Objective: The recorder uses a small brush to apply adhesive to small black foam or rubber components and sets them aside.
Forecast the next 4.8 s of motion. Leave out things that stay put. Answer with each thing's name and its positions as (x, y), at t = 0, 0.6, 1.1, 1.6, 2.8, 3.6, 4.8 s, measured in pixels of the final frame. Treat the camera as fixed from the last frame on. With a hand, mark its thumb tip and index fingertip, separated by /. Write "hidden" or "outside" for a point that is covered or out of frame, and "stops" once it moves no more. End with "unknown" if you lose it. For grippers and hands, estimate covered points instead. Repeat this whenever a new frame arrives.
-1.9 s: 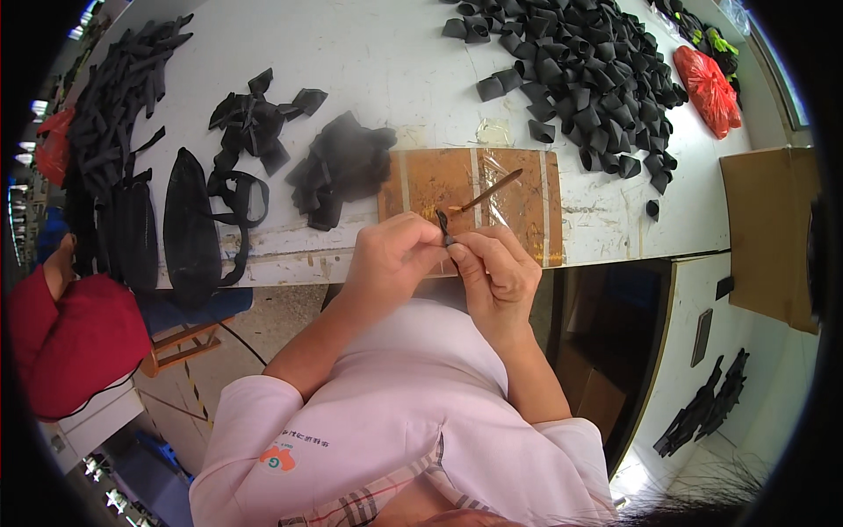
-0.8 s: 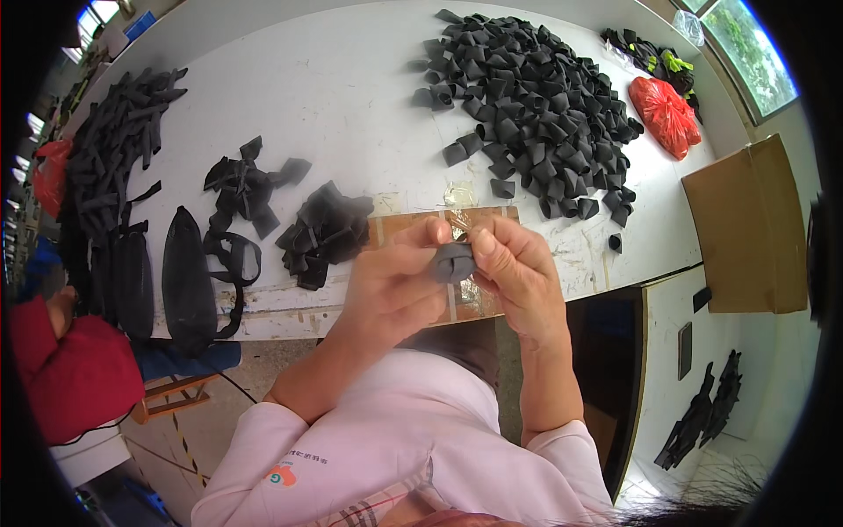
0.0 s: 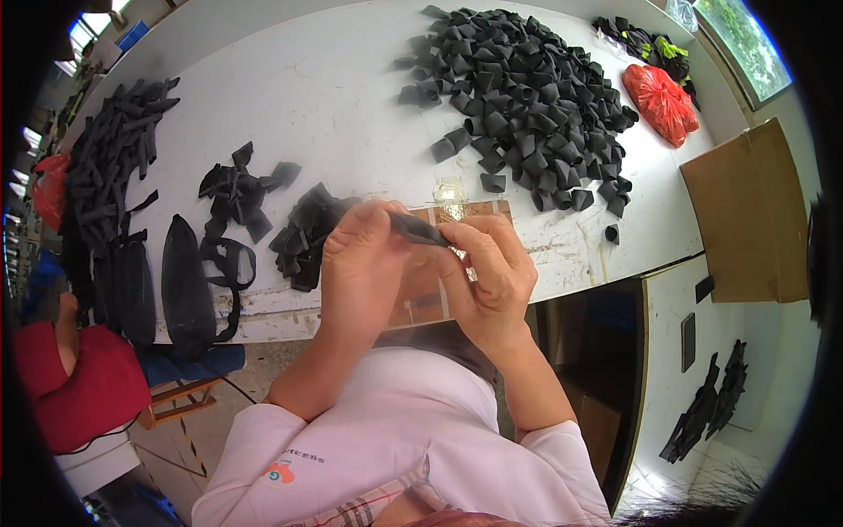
small black fabric sleeve: (419, 231) (438, 238) hidden hidden hidden hidden hidden
small black fabric sleeve: hidden hidden hidden (409, 295) (374, 258) (423, 306) (431, 247)
left hand: (378, 216)/(394, 213) (437, 247)/(438, 257) (330, 242)/(325, 237) (382, 286)/(395, 283) (368, 259)/(362, 238) (409, 294)/(415, 280) (412, 241)/(421, 215)
right hand: (431, 252)/(445, 232) (451, 247)/(457, 239) (427, 278)/(421, 288) (419, 272)/(413, 277) (340, 256)/(348, 249) (433, 286)/(438, 298) (442, 228)/(444, 250)

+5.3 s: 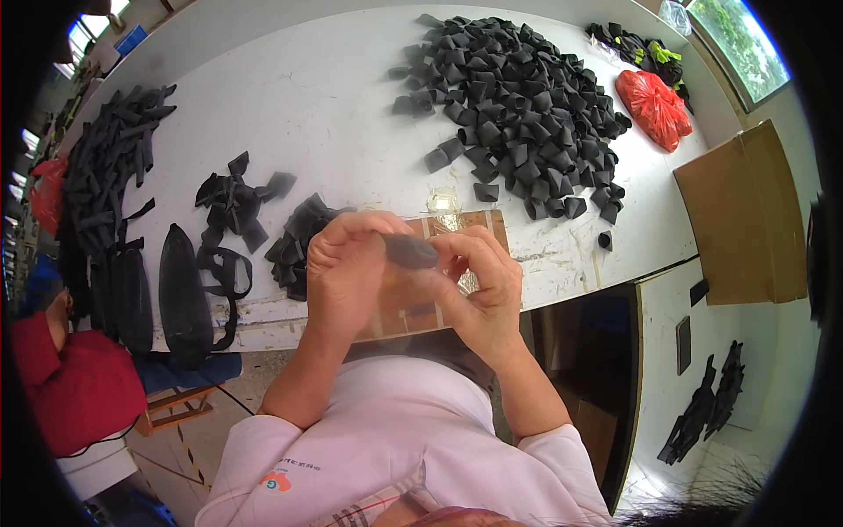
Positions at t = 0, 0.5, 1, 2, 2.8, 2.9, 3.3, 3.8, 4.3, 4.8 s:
small black fabric sleeve: (410, 250) (420, 254) (433, 246) hidden hidden hidden hidden hidden hidden hidden
small black fabric sleeve: hidden hidden hidden hidden (384, 295) (383, 298) (380, 305) (378, 305) (362, 284) (398, 292)
left hand: (388, 246)/(397, 236) (397, 251)/(402, 242) (417, 252)/(422, 255) (307, 223)/(301, 220) (358, 287)/(364, 282) (359, 290)/(365, 286) (359, 299)/(364, 299) (358, 300)/(361, 300) (357, 299)/(360, 297) (379, 294)/(381, 279)
right hand: (417, 276)/(433, 246) (430, 267)/(437, 258) (439, 256)/(449, 258) (393, 303)/(395, 303) (379, 273)/(379, 279) (377, 275)/(378, 283) (369, 282)/(371, 289) (366, 284)/(368, 292) (370, 300)/(379, 285) (412, 291)/(413, 286)

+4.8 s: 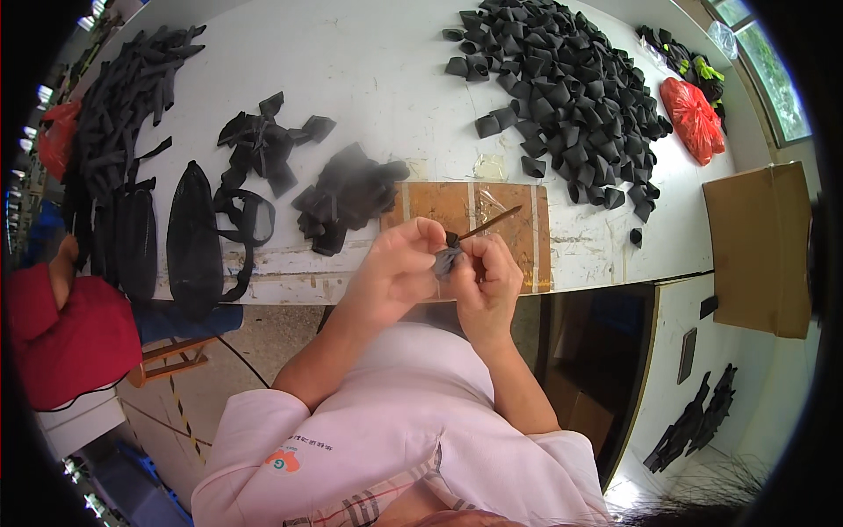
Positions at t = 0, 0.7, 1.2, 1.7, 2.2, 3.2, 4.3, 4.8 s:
small black fabric sleeve: (447, 256) (484, 231) (482, 209) (483, 209) (491, 211) hidden hidden hidden
small black fabric sleeve: (317, 128) (317, 128) (317, 128) (317, 128) (317, 128) (325, 127) (440, 257) (439, 246)
left hand: (429, 255)/(432, 239) (467, 204)/(478, 189) (467, 198)/(475, 189) (472, 212)/(476, 205) (471, 213)/(484, 215) (329, 146)/(327, 126) (421, 241)/(428, 249) (428, 254)/(433, 250)
right hand: (458, 256)/(461, 250) (508, 196)/(501, 225) (486, 232)/(505, 210) (490, 239)/(502, 225) (500, 225)/(506, 218) (577, 194)/(560, 190) (450, 272)/(455, 253) (441, 267)/(449, 249)

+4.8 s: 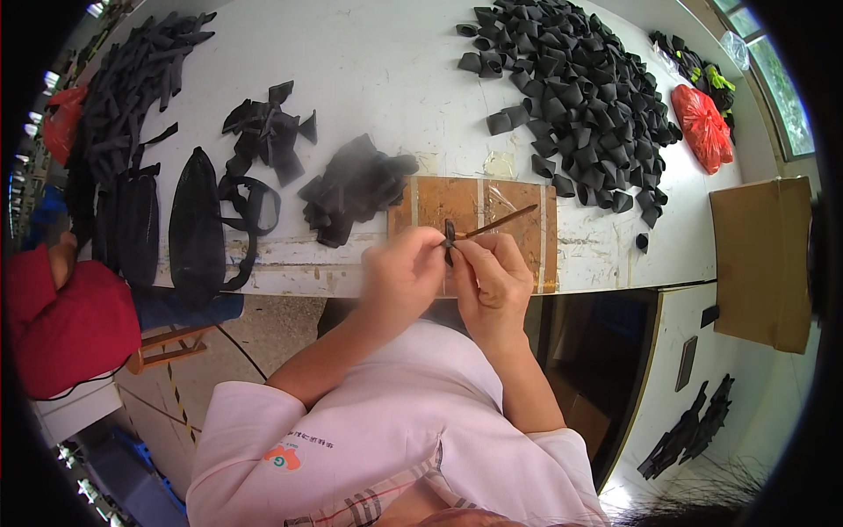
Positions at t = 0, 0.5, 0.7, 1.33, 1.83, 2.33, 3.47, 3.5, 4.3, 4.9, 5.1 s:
small black fabric sleeve: (449, 241) (482, 262) (510, 249) (536, 224) (514, 211) (636, 148) hidden hidden hidden hidden hidden
small black fabric sleeve: hidden hidden hidden hidden hidden hidden (443, 255) (443, 254) (471, 259) (502, 223) (518, 225)
left hand: (438, 248)/(443, 245) (456, 255)/(462, 244) (474, 231)/(488, 217) (508, 213)/(515, 203) (464, 201)/(475, 194) (411, 163)/(407, 158) (429, 234)/(431, 238) (431, 237)/(432, 240) (463, 258)/(467, 243) (488, 211)/(496, 184) (521, 219)/(523, 187)
right hand: (451, 262)/(460, 245) (496, 254)/(491, 263) (524, 225)/(512, 250) (495, 240)/(523, 203) (507, 225)/(518, 215) (631, 176)/(606, 165) (456, 236)/(456, 237) (455, 240)/(462, 237) (485, 257)/(481, 257) (517, 206)/(506, 221) (530, 219)/(530, 203)

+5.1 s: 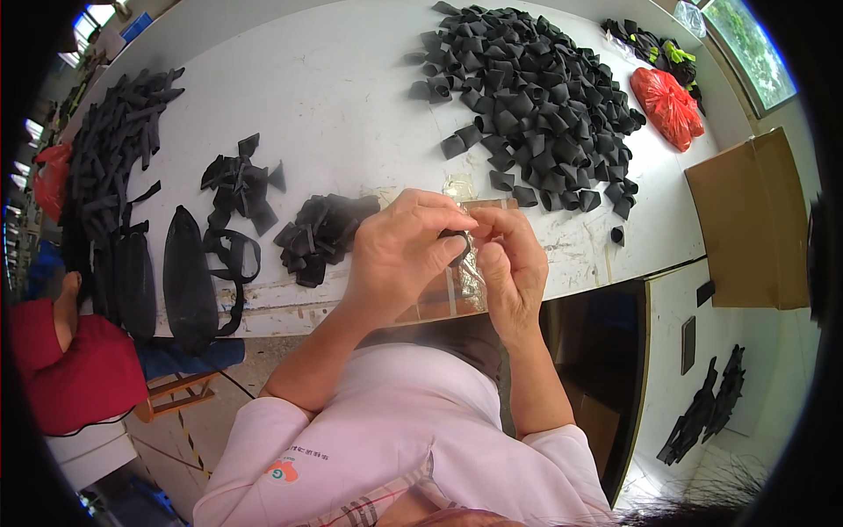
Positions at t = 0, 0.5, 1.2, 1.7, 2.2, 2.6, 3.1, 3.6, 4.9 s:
small black fabric sleeve: (457, 246) (448, 241) (436, 236) hidden hidden hidden hidden hidden hidden
small black fabric sleeve: hidden hidden hidden hidden hidden (397, 247) (439, 267) (451, 258) (428, 225)
left hand: (456, 242)/(454, 211) (450, 231)/(455, 221) (398, 225)/(412, 229) (353, 230)/(338, 221) (352, 220)/(343, 223) (388, 252)/(386, 248) (420, 275)/(423, 260) (420, 247)/(427, 222) (388, 217)/(395, 211)
right hand: (468, 239)/(472, 223) (441, 258)/(458, 229) (460, 253)/(456, 232) (466, 260)/(453, 270) (427, 279)/(420, 289) (413, 275)/(415, 275) (451, 275)/(451, 265) (473, 224)/(469, 253) (448, 244)/(462, 222)

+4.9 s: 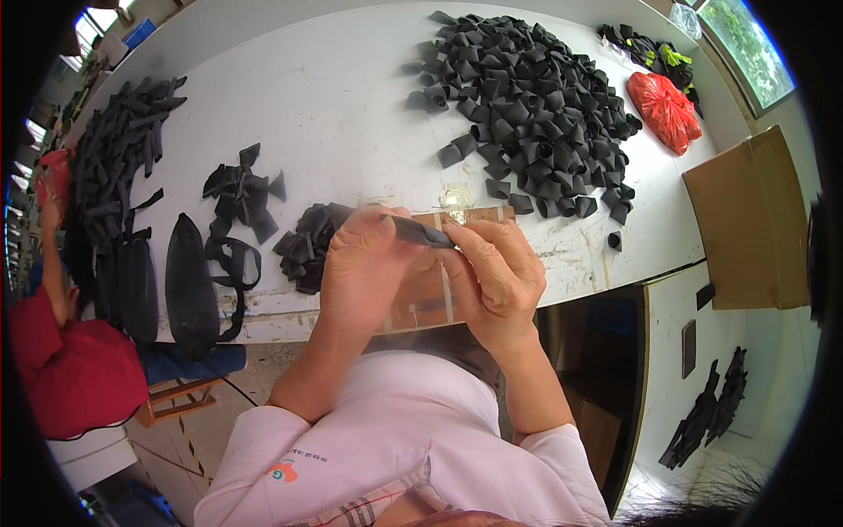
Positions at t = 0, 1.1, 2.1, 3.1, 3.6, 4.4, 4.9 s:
small black fabric sleeve: (423, 233) (484, 237) hidden hidden hidden hidden hidden
small black fabric sleeve: hidden hidden (435, 302) (421, 276) (444, 294) (445, 254) (424, 236)
left hand: (384, 225)/(391, 219) (417, 261)/(407, 226) (424, 318)/(417, 319) (420, 286)/(419, 287) (434, 296)/(432, 281) (429, 238)/(424, 195) (384, 232)/(394, 219)
right hand: (443, 252)/(456, 230) (480, 260)/(481, 256) (460, 303)/(462, 298) (430, 293)/(435, 289) (459, 297)/(456, 294) (457, 230)/(451, 237) (441, 257)/(454, 243)

